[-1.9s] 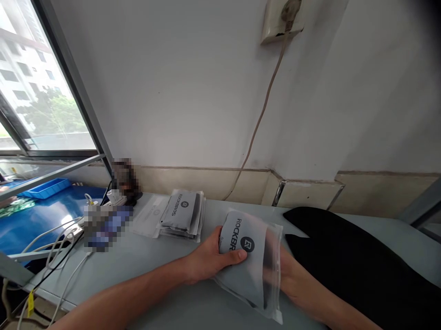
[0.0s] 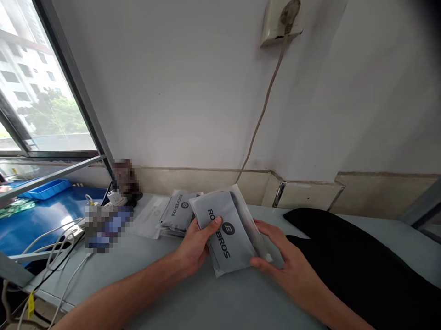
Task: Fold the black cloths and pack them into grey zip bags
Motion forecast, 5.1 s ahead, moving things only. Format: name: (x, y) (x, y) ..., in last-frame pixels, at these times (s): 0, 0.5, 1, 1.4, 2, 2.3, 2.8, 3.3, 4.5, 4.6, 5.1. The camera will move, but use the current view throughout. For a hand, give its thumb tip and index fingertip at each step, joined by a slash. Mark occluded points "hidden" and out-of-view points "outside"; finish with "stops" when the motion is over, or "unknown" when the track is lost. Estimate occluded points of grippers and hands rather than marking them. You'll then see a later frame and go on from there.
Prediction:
filled grey ROCKBROS zip bag: (228, 231) (243, 240) (254, 265) (254, 268) (241, 255) (252, 248) (247, 248) (250, 248) (254, 278) (253, 279) (247, 290)
left hand: (222, 216)/(221, 216) (226, 222)/(227, 219) (235, 240)/(231, 230) (235, 244)/(218, 244) (223, 222)/(217, 226) (221, 220)/(220, 218) (219, 217)/(212, 228) (221, 219)/(212, 230) (233, 245)/(228, 254) (234, 248)/(229, 254) (241, 252)/(231, 260)
right hand: (250, 251)/(246, 227) (268, 230)/(257, 225) (268, 238)/(253, 237) (265, 238)/(252, 238) (265, 225)/(262, 220) (272, 220)/(273, 231) (274, 217)/(273, 227) (277, 216)/(277, 227) (260, 225)/(262, 239) (258, 227)/(259, 240) (250, 234)/(257, 253)

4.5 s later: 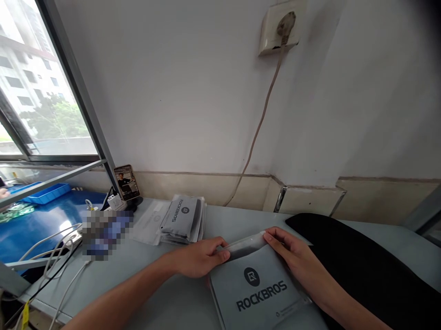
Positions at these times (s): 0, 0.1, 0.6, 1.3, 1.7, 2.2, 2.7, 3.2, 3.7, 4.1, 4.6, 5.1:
filled grey ROCKBROS zip bag: (258, 288) (256, 288) (250, 300) (246, 306) (240, 309) (244, 306) (242, 310) (247, 309) (261, 270) (263, 257) (247, 232) (240, 266)
left hand: (235, 252)/(230, 261) (237, 256)/(232, 262) (244, 260)/(234, 268) (244, 258)/(233, 268) (248, 261)/(239, 268) (243, 257)/(234, 263) (250, 262)/(241, 266) (246, 260)/(237, 266) (227, 240)/(218, 247) (219, 221)/(213, 231) (224, 223)/(224, 221) (224, 223)/(222, 226)
right hand: (263, 231)/(265, 246) (261, 233)/(261, 247) (253, 241)/(260, 261) (249, 246)/(261, 265) (244, 257)/(257, 272) (249, 244)/(258, 263) (240, 260)/(255, 277) (242, 256)/(252, 273) (275, 222)/(276, 232) (284, 218)/(284, 227) (286, 221)/(285, 231) (247, 259)/(236, 262)

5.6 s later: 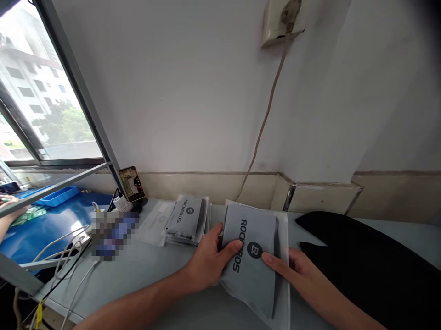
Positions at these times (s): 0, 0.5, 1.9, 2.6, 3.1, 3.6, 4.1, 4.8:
filled grey ROCKBROS zip bag: (254, 258) (253, 250) (254, 246) (249, 271) (193, 210) (187, 215) (190, 219) (190, 220)
left hand: (242, 240)/(238, 240) (249, 253)/(242, 235) (253, 261)/(247, 241) (239, 237)/(241, 245) (193, 186)/(189, 187) (183, 195)/(177, 185) (204, 212)/(203, 198) unknown
right hand: (259, 250)/(255, 264) (254, 260)/(254, 272) (258, 262)/(254, 274) (258, 254)/(277, 280) (265, 244)/(263, 263) (262, 247)/(262, 264) (259, 248)/(259, 265) (255, 253)/(257, 270)

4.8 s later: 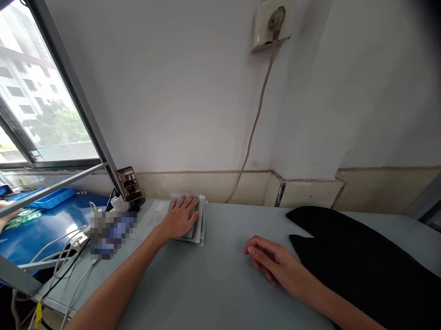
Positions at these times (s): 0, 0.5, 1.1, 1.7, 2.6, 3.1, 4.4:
black cloth: (362, 266) (362, 266) (362, 266) (362, 266) (329, 287) (288, 287) (279, 296)
right hand: (246, 245)/(249, 261) (245, 246)/(248, 261) (245, 246)/(247, 261) (275, 233)/(277, 222) (266, 239)/(270, 228) (271, 236)/(263, 226) (283, 236)/(289, 239)

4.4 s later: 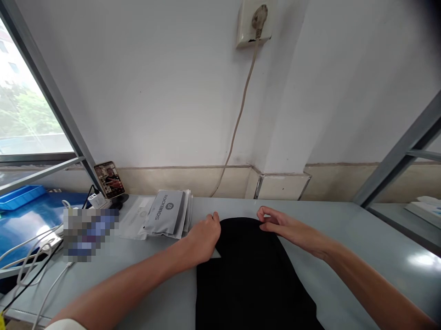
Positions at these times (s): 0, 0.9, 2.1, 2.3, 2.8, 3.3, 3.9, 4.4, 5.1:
black cloth: (252, 278) (243, 235) (235, 222) (240, 228) (245, 246) (246, 246) (235, 237) (231, 236) (230, 230)
left hand: (206, 241)/(218, 224) (220, 241)/(220, 236) (226, 242)/(226, 243) (222, 218)/(219, 224) (219, 231)/(213, 214) (221, 248)/(233, 246) (239, 267)/(231, 246) (234, 262)/(236, 262) (238, 271)/(237, 247)
right hand: (258, 225)/(263, 227) (266, 215)/(280, 242) unknown

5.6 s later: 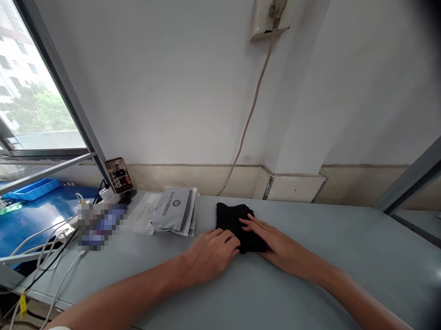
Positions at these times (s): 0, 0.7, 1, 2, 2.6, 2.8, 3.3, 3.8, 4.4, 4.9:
black cloth: (239, 226) (248, 224) (248, 228) (253, 233) (273, 252) (277, 250) (271, 244) (265, 243) (272, 258) (267, 255)
empty translucent zip bag: (143, 214) (141, 217) (141, 217) (146, 186) (220, 246) (227, 272) (222, 254) (221, 250) (222, 243) (221, 238)
left hand: (237, 251)/(236, 249) (157, 203)/(158, 202) (156, 208)/(157, 205) (148, 176)/(148, 175) (227, 230)/(232, 221) (240, 255)/(249, 236) (234, 243)/(239, 228) (230, 240)/(237, 224) (236, 236)/(240, 218) (233, 230)/(240, 223)
right hand: (258, 248)/(241, 225) (252, 239)/(257, 235) (245, 243)/(261, 243) (249, 231)/(251, 214) (256, 234)/(263, 224) (261, 231)/(265, 219) (267, 212)/(270, 219) (258, 219)/(257, 223) (254, 221)/(255, 224) (251, 225)/(250, 222)

